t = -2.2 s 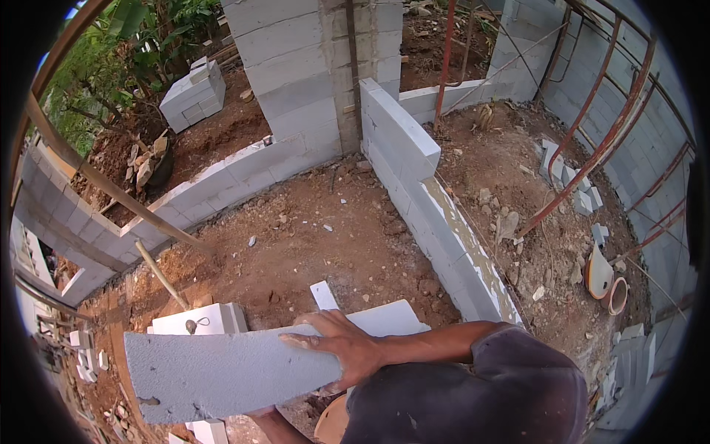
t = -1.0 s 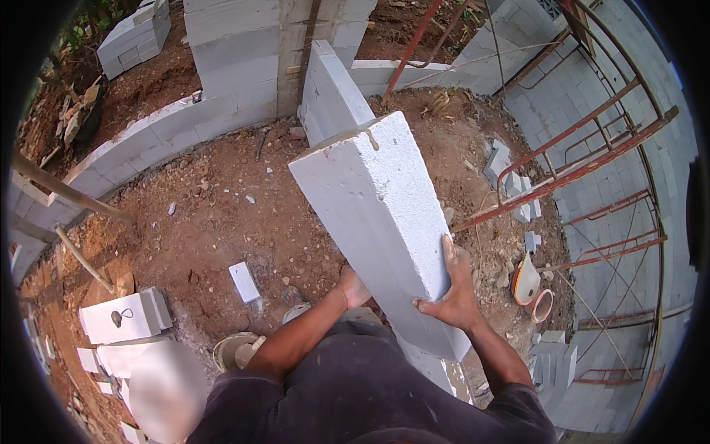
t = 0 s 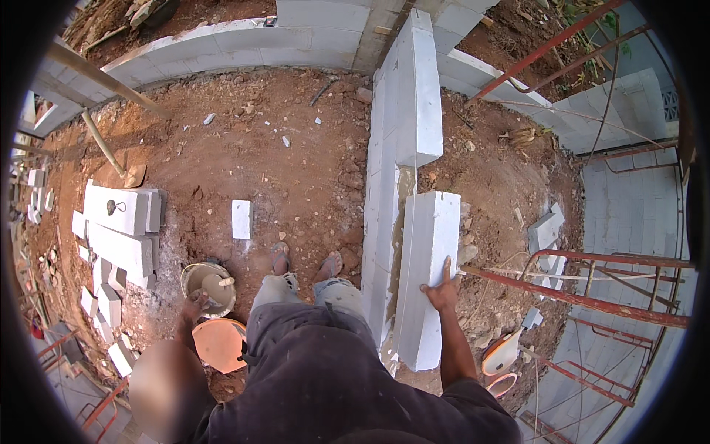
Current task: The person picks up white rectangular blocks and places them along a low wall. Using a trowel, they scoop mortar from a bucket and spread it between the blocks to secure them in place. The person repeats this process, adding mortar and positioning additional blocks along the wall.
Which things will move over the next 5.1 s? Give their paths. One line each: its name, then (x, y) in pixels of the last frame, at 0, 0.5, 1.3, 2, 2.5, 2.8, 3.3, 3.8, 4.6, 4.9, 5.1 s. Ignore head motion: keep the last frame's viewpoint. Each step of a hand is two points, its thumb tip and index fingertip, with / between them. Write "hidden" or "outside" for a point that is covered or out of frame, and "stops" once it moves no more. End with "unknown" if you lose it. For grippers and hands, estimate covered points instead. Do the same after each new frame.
white rectangular block: (428, 275) (420, 244) (418, 237) (419, 240) (409, 239) (417, 235) (417, 235) (420, 238) (420, 236) (413, 232) (422, 212)
left hand: (201, 294)/(204, 293) (206, 327)/(205, 325) (221, 316)/(220, 315) (239, 303)/(236, 304) (378, 209)/(362, 198) (413, 173)/(392, 164) (415, 172)/(403, 165) stops
right hand: (421, 288)/(451, 256) (412, 256)/(439, 224) (408, 246)/(435, 214) (408, 244)/(432, 217) (416, 305)/(425, 301) (409, 308)/(416, 304) (409, 312)/(417, 306) (418, 365)/(403, 357) (438, 325)/(432, 325) (449, 258)/(485, 239) (408, 235)/(432, 217)

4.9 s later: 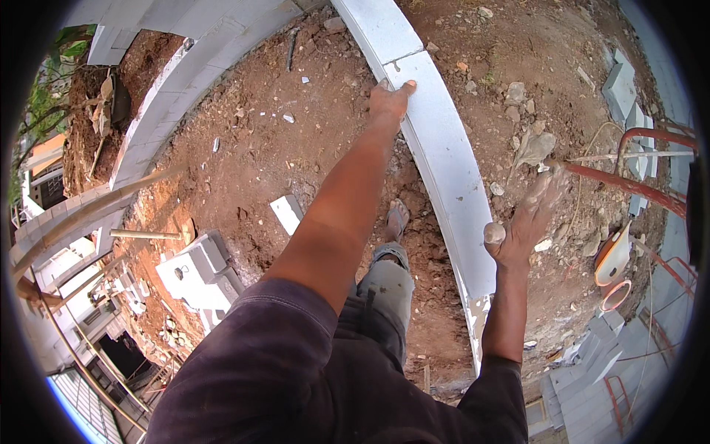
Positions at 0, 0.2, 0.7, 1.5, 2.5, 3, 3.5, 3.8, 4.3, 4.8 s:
white rectangular block: (446, 166) (441, 138) (430, 153) (453, 183) (437, 174) stops
left hand: (413, 86)/(396, 85) (417, 84)/(395, 81) (419, 88)/(398, 83) (402, 80)/(390, 80) (385, 179)/(374, 169) (239, 281)/(267, 243) (337, 368)/(343, 366) (372, 382)/(379, 377) (322, 358)/(333, 354) (276, 323)/(284, 317)
right hand: (480, 227)/(541, 169) (431, 182)/(459, 141) (426, 138)/(448, 98) (479, 336)/(476, 322) (432, 252)/(428, 249) (325, 248)/(326, 234) (421, 274)/(419, 266) (336, 264)/(338, 257) (227, 278)/(228, 269) (189, 269)/(179, 264)

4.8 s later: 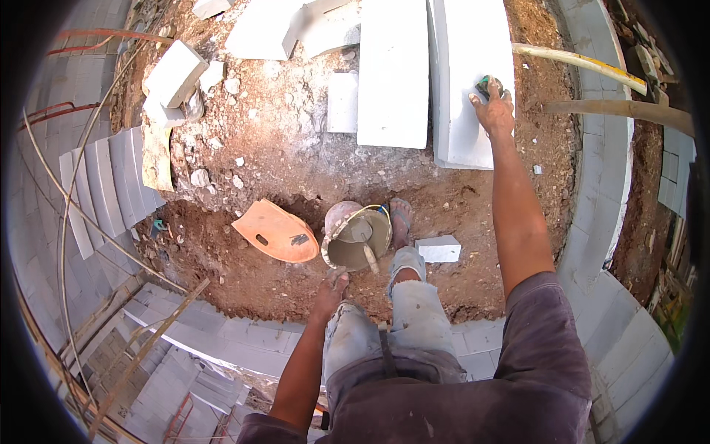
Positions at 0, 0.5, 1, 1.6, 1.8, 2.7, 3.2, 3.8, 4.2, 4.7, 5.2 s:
white rectangular block: (475, 72) (475, 72) (475, 124) (450, 164) (455, 190) (446, 232) (407, 362) (439, 337) (475, 374) (485, 343) (491, 344)
mortar trowel: (364, 241) (364, 241) (364, 241) (364, 241) (364, 241) (364, 241) (364, 241) (364, 241) (364, 241) (363, 251) (362, 262)
tape measure with strap: (488, 87) (406, 66) (382, 83) stops
left hand: (343, 277)/(342, 272) (385, 236)/(379, 233) (438, 117)/(432, 120) (410, 165)/(404, 162) (391, 197)/(388, 195) (382, 250)/(388, 246) (377, 337)/(381, 326) (442, 304)/(430, 291) (483, 345)/(487, 317) (491, 347)/(492, 313) (428, 333)/(428, 301)
right hand: (472, 99)/(492, 79) (405, 76)/(414, 55) (517, 128)/(504, 127) (476, 187)/(474, 182) (462, 237)/(462, 221) (443, 291)/(444, 259) (417, 368)/(407, 350) (444, 339)/(430, 327) (382, 316)/(387, 309) (356, 243)/(359, 239) (353, 240)/(353, 235)

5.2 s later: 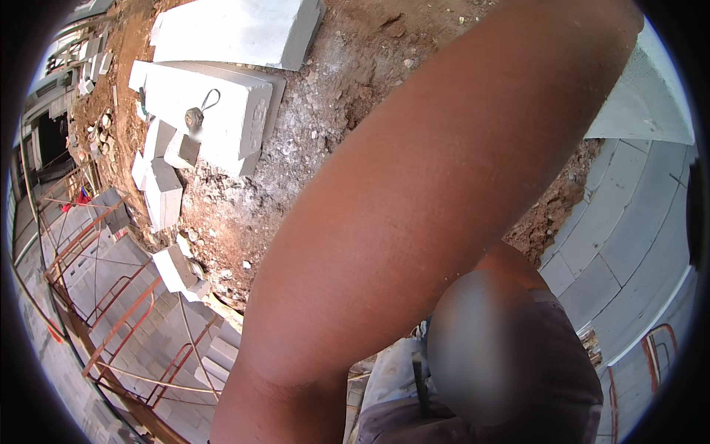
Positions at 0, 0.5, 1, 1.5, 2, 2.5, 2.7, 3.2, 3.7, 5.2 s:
white rectangular block: (643, 100) (620, 83) (626, 85) (619, 101) (601, 103) (602, 129) (591, 131) (601, 130) (598, 139) (607, 117)
mortar trowel: (417, 216) (427, 227) hidden hidden hidden hidden hidden (638, 342) hidden (546, 203)
right hand: (399, 205)/(396, 199) (440, 238)/(429, 226) (665, 311)/(676, 263) unknown

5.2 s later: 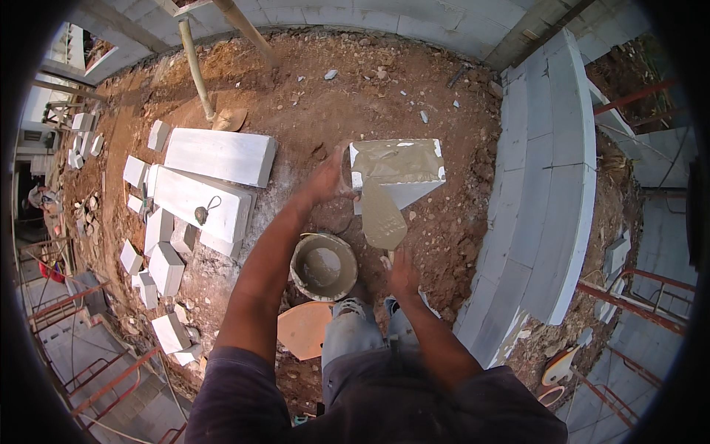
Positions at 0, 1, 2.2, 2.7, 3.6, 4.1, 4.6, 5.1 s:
white rectangular block: (397, 172) (389, 224) (406, 377) (527, 389) (504, 406) (509, 384) (513, 375) (516, 370)
mortar trowel: (384, 222) hidden hidden (336, 271) stops
left hand: (358, 200)/(348, 140) (331, 216)/(310, 201) (383, 311)/(369, 276) (495, 394)/(489, 385) (321, 394)/(321, 393) (350, 414)/(347, 408) (342, 417)/(340, 412) (356, 416)/(353, 411)
right hand: (383, 265)/(398, 248) (424, 208)/(421, 205) outside outside (497, 412)/(525, 397) (500, 386)/(529, 370) (505, 375)/(534, 359) (508, 371)/(536, 353)

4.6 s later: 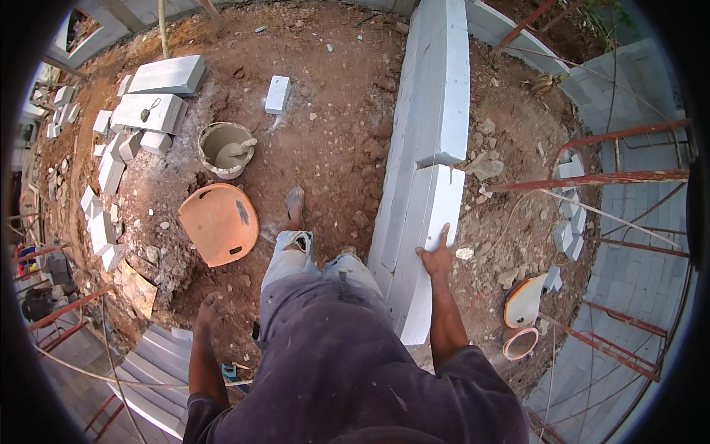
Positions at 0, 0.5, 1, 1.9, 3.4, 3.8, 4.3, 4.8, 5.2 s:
white rectangular block: (430, 250) (432, 241) (432, 240) (430, 242) (422, 240) (419, 237) (424, 239) (433, 234) (425, 252)
left hand: (220, 295)/(221, 294) (227, 285)/(229, 286) (235, 280)/(236, 280) (241, 267)/(240, 265) (429, 207)/(416, 196) (427, 205)/(417, 194) (431, 206)/(416, 191) (430, 204)/(416, 191) (443, 218)/(441, 187)
right hand: (419, 251)/(452, 224) (420, 243)/(453, 215) (420, 240)/(453, 214) (414, 240)/(450, 216) (418, 306)/(420, 310) (417, 304)/(419, 310) (418, 304)/(420, 310) (432, 277)/(456, 271) (456, 340)/(472, 340)

